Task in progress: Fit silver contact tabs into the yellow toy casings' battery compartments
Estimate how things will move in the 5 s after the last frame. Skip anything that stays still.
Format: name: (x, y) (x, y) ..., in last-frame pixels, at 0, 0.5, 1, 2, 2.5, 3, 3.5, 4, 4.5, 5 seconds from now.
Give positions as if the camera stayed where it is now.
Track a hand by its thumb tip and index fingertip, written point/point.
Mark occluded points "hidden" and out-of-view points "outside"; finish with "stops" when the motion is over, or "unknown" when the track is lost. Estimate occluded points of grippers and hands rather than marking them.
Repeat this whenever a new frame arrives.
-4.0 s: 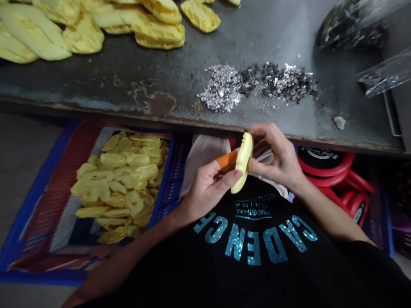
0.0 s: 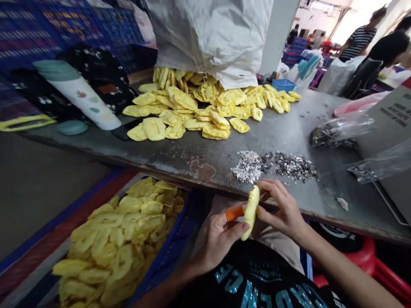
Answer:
yellow toy casing: (240, 125) (235, 124) (232, 166) (260, 225) (261, 221) (261, 221) (260, 220) (261, 226) (265, 233) (265, 238)
silver contact tab: hidden hidden hidden hidden hidden (300, 192) (298, 194) (292, 194) (277, 211) (276, 218)
right hand: (255, 206)/(252, 187) (233, 127)/(238, 122) (227, 177)/(230, 166) (309, 190)/(306, 190) (307, 193)/(300, 194) (304, 194)/(303, 193) (301, 196)/(296, 195) (295, 198)/(292, 195) (281, 217)/(279, 216) (280, 224)/(274, 220)

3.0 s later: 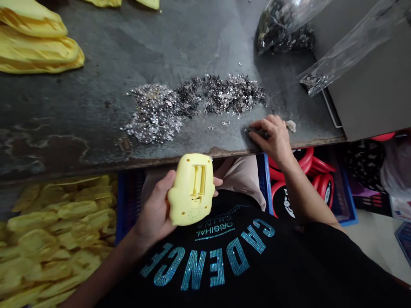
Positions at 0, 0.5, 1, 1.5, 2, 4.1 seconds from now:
yellow toy casing: (192, 189) (183, 190) (161, 225) hidden (126, 276) hidden
silver contact tab: (247, 130) (242, 134) (237, 137) (201, 176) (201, 185) hidden
left hand: (174, 168)/(210, 168) (175, 166)/(210, 166) (173, 172)/(208, 171) (175, 178)/(212, 183) (177, 184)/(222, 176) unknown
right hand: (251, 131)/(250, 130) (246, 135)/(241, 136) (241, 139)/(238, 137) (210, 180)/(205, 181) (211, 189)/(199, 189) (217, 133)/(216, 130)

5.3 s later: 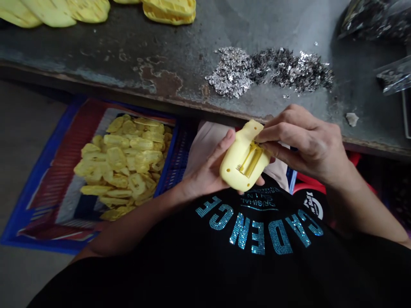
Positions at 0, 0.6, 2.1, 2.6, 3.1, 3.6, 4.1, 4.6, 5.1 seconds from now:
yellow toy casing: (245, 157) (247, 156) (245, 143) (204, 124) (205, 116) (212, 120) (219, 128) (230, 136) (237, 149)
silver contact tab: hidden hidden hidden hidden hidden (266, 117) (262, 119) (255, 122) (245, 127)
left hand: (242, 127)/(267, 155) (240, 122)/(271, 142) (248, 154)/(249, 144) (197, 124)/(207, 106) (196, 111)/(211, 107) (203, 114)/(218, 110) (208, 123)/(223, 114) (215, 126)/(238, 125) (226, 128)/(255, 133)
right hand: (260, 144)/(256, 144) (263, 144)/(258, 144) (247, 142)/(252, 114) (246, 101)/(238, 99) (257, 99)/(251, 99) (275, 108)/(269, 108) (267, 115)/(262, 117) (267, 108)/(264, 111) (239, 130)/(247, 131)

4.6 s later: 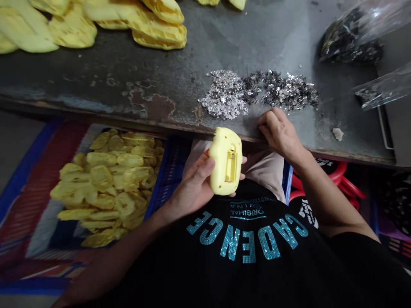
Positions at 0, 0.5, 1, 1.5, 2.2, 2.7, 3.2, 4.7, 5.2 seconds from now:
yellow toy casing: (226, 161) (234, 173) (236, 178) (237, 176) (239, 178) (252, 181) (272, 189) (96, 110) hidden
silver contact tab: (250, 146) (241, 157) (241, 164) (243, 158) hidden hidden hidden hidden hidden
left hand: (212, 155)/(233, 147) (223, 157)/(250, 154) (226, 161)/(254, 158) (223, 157)/(254, 157) (229, 171)/(251, 155) (262, 204)/(246, 149) (271, 221)/(277, 189) unknown
right hand: (260, 126)/(257, 129) (236, 163)/(243, 160) (229, 178)/(245, 162) (237, 169)/(251, 158) (250, 171)/(244, 161) (251, 181)/(248, 150) (275, 201)/(293, 159) (103, 125)/(79, 89) outside

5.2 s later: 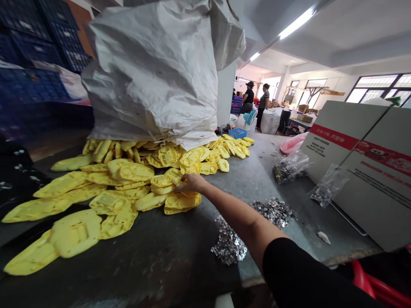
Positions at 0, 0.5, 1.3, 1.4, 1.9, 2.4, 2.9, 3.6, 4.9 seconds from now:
yellow toy casing: (184, 184) (199, 256) (281, 296) (281, 289) outside outside outside outside (286, 280)
silver contact tab: hidden hidden hidden hidden (278, 237) (278, 237) (281, 253) (289, 299) hidden
right hand: (172, 183)/(180, 180) (205, 275)/(190, 230) (306, 297)/(286, 269) (303, 297)/(286, 271) outside/(280, 286) (282, 244)/(278, 240) (283, 258)/(283, 259) (297, 307)/outside outside/(276, 277)

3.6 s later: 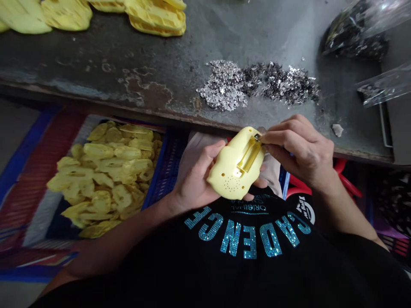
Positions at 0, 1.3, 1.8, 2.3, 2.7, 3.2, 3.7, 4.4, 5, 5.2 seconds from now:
yellow toy casing: (237, 164) (262, 135) (262, 137) (210, 143) (201, 139) (212, 141) (224, 154) (231, 166) (237, 168) (237, 166)
silver contact tab: hidden hidden hidden hidden hidden hidden (241, 135) (242, 157) (248, 155) (248, 155)
right hand: (263, 146)/(254, 144) (250, 157)/(256, 133) (254, 172)/(257, 137) (236, 157)/(236, 147) (249, 108)/(242, 107) (253, 119)/(254, 121) (240, 136)/(245, 141) (240, 159)/(248, 160) (247, 152)/(253, 155) (249, 154)/(256, 157)

